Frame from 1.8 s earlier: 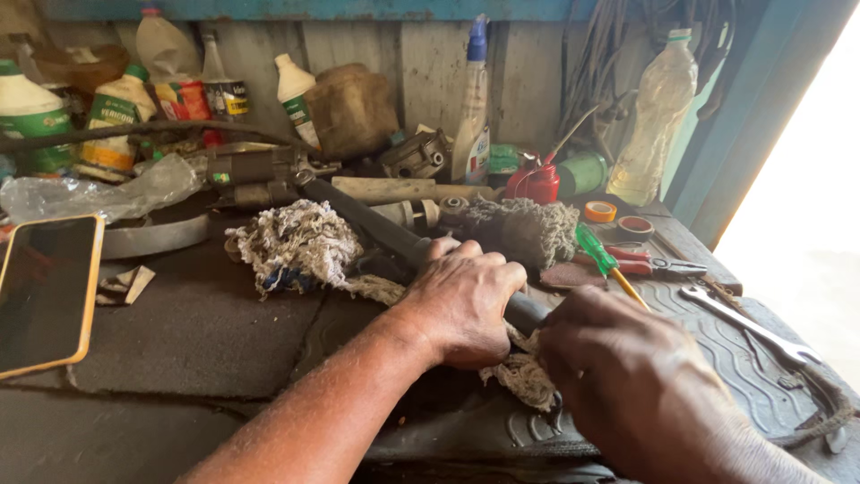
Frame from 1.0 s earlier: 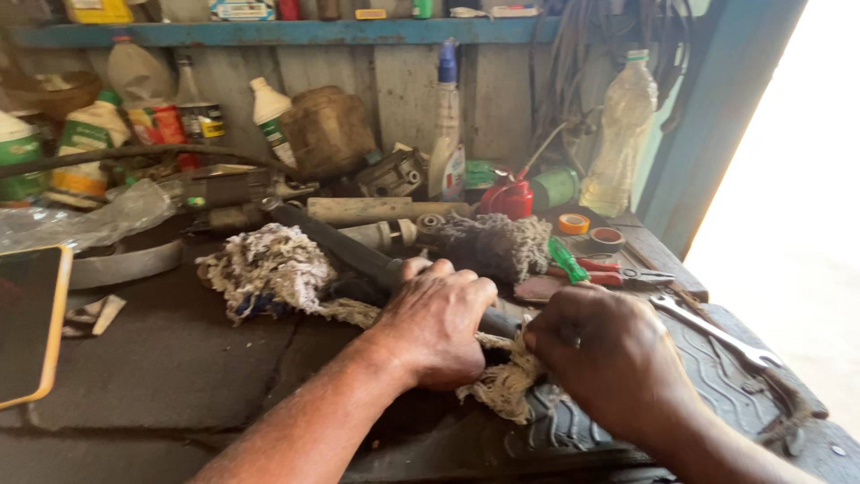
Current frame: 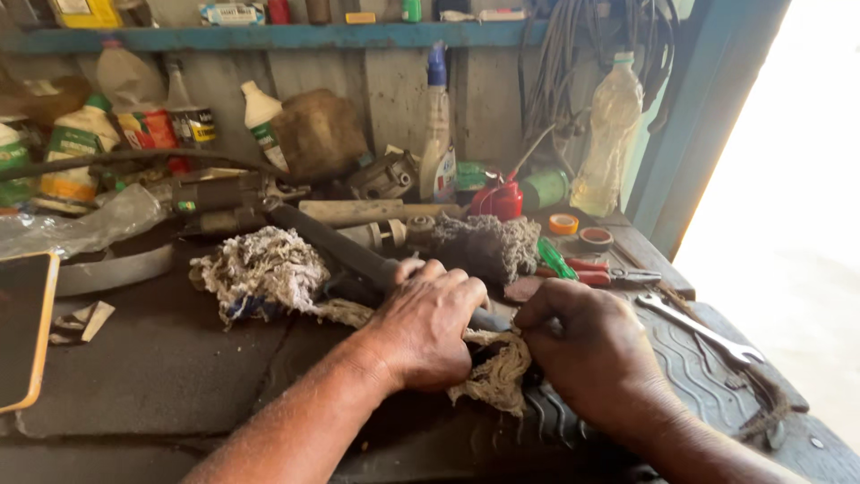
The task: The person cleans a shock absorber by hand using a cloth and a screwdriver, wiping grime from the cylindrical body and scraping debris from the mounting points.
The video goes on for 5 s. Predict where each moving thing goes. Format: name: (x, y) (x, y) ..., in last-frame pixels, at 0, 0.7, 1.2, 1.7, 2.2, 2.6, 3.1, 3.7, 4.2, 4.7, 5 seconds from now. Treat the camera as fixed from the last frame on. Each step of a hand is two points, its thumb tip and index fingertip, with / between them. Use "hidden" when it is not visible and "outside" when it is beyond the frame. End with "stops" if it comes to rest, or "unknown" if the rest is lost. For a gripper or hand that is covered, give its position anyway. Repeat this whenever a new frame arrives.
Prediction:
off-white stringy cloth: (500, 370) (466, 360) (515, 385) (562, 409) (554, 348) (521, 341) (532, 355) (526, 358) (523, 357) (525, 365) (550, 383)
left hand: (451, 345)/(471, 319) (458, 347)/(482, 307) (449, 354)/(483, 300) (478, 351)/(476, 297) (461, 350)/(474, 304) (476, 367)/(474, 306) (482, 367)/(478, 309) (478, 368)/(475, 311) (479, 371)/(478, 310) (485, 377)/(483, 314) (493, 380)/(500, 315)
right hand: (525, 329)/(527, 317) (443, 471)/(447, 452) (473, 425)/(441, 392) (622, 419)/(604, 393) (563, 291)/(561, 287) (525, 353)/(526, 335) (525, 324)/(514, 305) (528, 351)/(527, 343) (524, 341)/(516, 305) (520, 330)/(534, 333) (519, 320)/(533, 333)

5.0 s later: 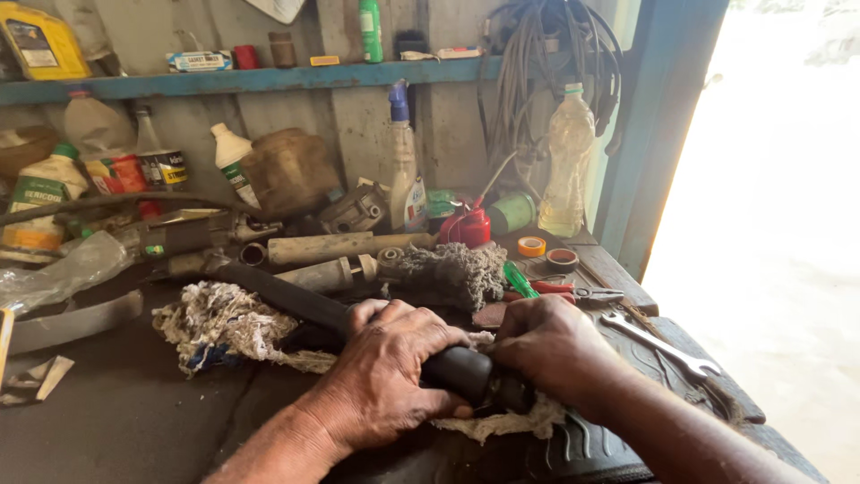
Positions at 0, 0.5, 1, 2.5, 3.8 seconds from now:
black shock absorber: (349, 323) (352, 322) (344, 323) (363, 336) (339, 321)
off-white stringy cloth: (521, 414) (531, 373) (509, 381) (548, 417) (522, 338)
left hand: (463, 415)/(469, 348) (449, 407)/(454, 349) (449, 409)/(457, 347) (459, 419)/(453, 363) (453, 386)/(445, 338)
right hand: (489, 352)/(503, 363) (537, 335)/(514, 334) (490, 362)/(506, 363) (496, 354)/(506, 365) (535, 290)/(523, 284)

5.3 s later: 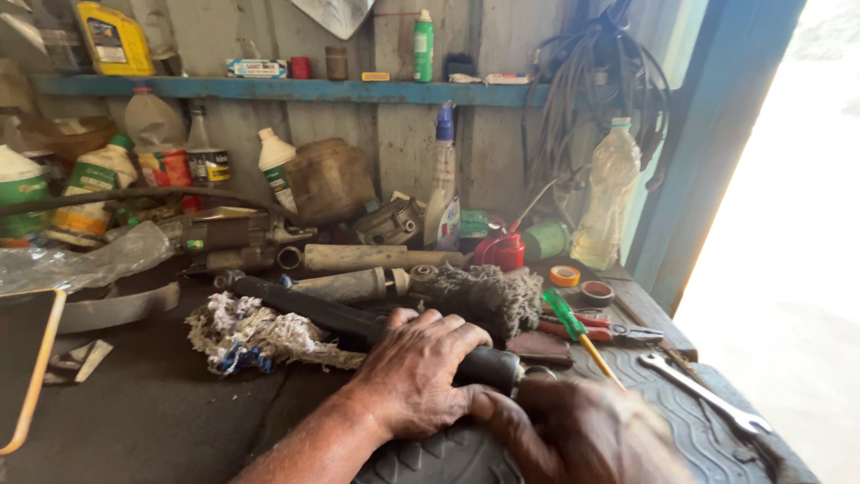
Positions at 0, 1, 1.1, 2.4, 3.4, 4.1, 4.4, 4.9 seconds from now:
off-white stringy cloth: (519, 379) (520, 396) (518, 393) (511, 404) (506, 409) (499, 414) (501, 410) (633, 388)
left hand: (494, 401)/(484, 349) (503, 396)/(486, 344) (509, 389)/(489, 341) (500, 362)/(471, 337) (503, 340)/(475, 315) (500, 375)/(463, 344) (504, 381)/(477, 347) (474, 422)/(479, 361)
right hand: (481, 411)/(510, 419) (527, 424)/(541, 427) (522, 442)/(524, 430) (526, 437)/(537, 444) (516, 452)/(530, 463) (522, 458)/(530, 468) (522, 456)/(516, 457) (633, 344)/(626, 335)

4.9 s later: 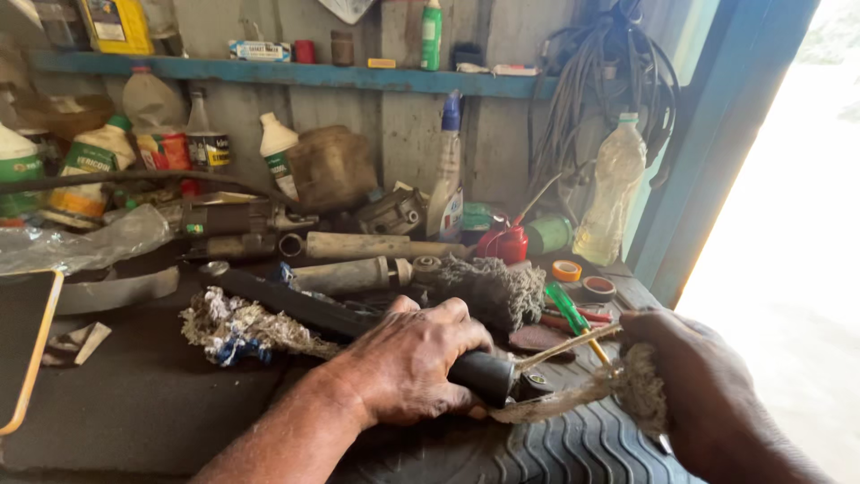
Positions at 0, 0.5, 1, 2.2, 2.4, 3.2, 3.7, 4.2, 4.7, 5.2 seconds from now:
black shock absorber: (370, 331) (365, 324) (367, 331) (373, 336) (369, 335) (380, 331) (380, 329) (375, 329) (392, 342) (383, 344)
off-white stringy cloth: (634, 383) (627, 383) (607, 373) (574, 392) (591, 382) (608, 376) (536, 394) (536, 388) (600, 349) (490, 421)
left hand: (479, 414)/(484, 353) (490, 390)/(483, 334) (486, 418)/(497, 361) (487, 432)/(496, 372) (489, 430)/(495, 374) (482, 424)/(466, 362) (482, 405)/(465, 351) (484, 400)/(465, 346) (434, 400)/(429, 335) (454, 418)/(455, 354)
right hand: (636, 340)/(629, 331) (626, 334)/(614, 339) (640, 295)/(611, 306) (566, 324)/(573, 325) (573, 322)/(574, 323) (614, 319)/(600, 332) (535, 409)/(526, 358) (533, 386)/(509, 347) (626, 314)/(605, 307) (521, 437)/(489, 345)

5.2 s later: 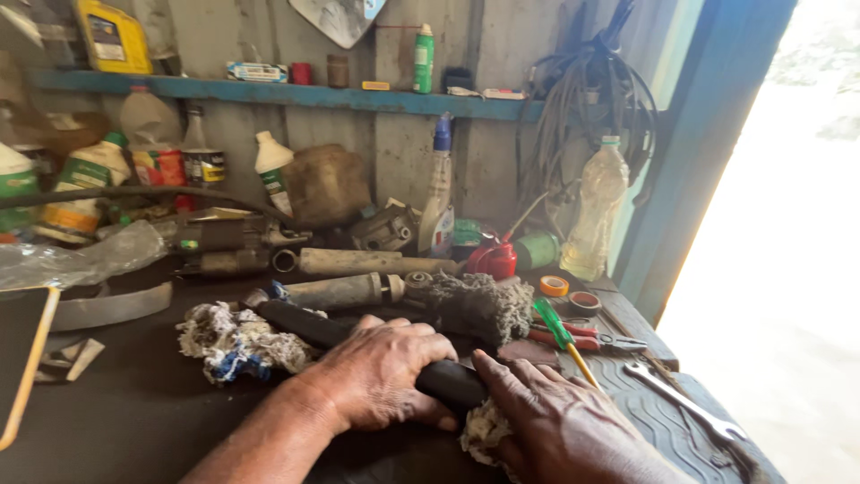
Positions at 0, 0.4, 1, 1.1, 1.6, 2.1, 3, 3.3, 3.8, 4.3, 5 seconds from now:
black shock absorber: (383, 356) (410, 371) (456, 352) (439, 313) (219, 186) (200, 205) (278, 231) (293, 271) (329, 266) (362, 294) (368, 308)
off-white stringy cloth: (486, 433) (535, 428) (647, 335) (638, 350) (598, 343) (489, 399) (435, 416) (460, 409) (454, 399) (492, 379) (510, 365)
white and blue rag bundle: (242, 343) (242, 343) (242, 343) (242, 343) (363, 358) (355, 338) stops
left hand: (451, 429)/(453, 366) (449, 424)/(456, 355) (469, 365)/(463, 335) (474, 345)/(445, 289) (254, 193)/(279, 184) (97, 175)/(235, 166) (211, 193)/(321, 222) (183, 217)/(281, 237) (367, 237)/(378, 265) (369, 255)/(384, 290) (371, 270)/(387, 304)
right hand: (517, 449)/(486, 357) (546, 425)/(524, 373) (598, 368)/(596, 333) (603, 366)/(601, 333) (593, 361)/(590, 328) (494, 387)/(483, 339) (476, 431)/(459, 369) (495, 420)/(496, 372) (481, 415)/(477, 372) (496, 376)/(483, 362) (559, 371)/(553, 316)

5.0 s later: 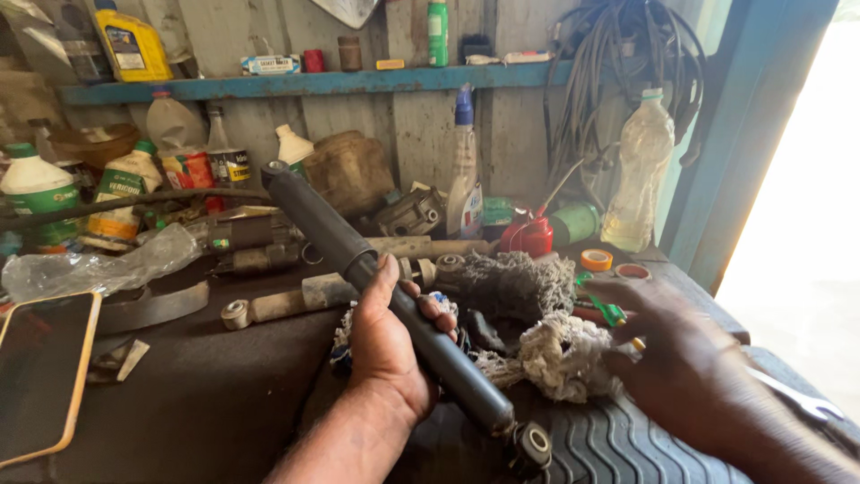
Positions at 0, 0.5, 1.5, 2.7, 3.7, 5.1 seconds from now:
black shock absorber: (387, 296) (395, 293) (405, 296) (408, 292) (416, 299) (411, 304)
green-handled screwdriver: (629, 336) (639, 346) (637, 341) (582, 344) (573, 361) (565, 354)
left hand: (387, 256)/(407, 290) (396, 257)/(412, 288) (413, 255)/(420, 289) (424, 259)/(428, 288) (436, 267)/(433, 291) (435, 271)/(432, 289)
right hand: (598, 353)/(588, 293) (640, 380)/(677, 387) (544, 405)/(559, 382) (544, 406)/(558, 385) (528, 409)/(545, 394) (538, 408)/(549, 392)

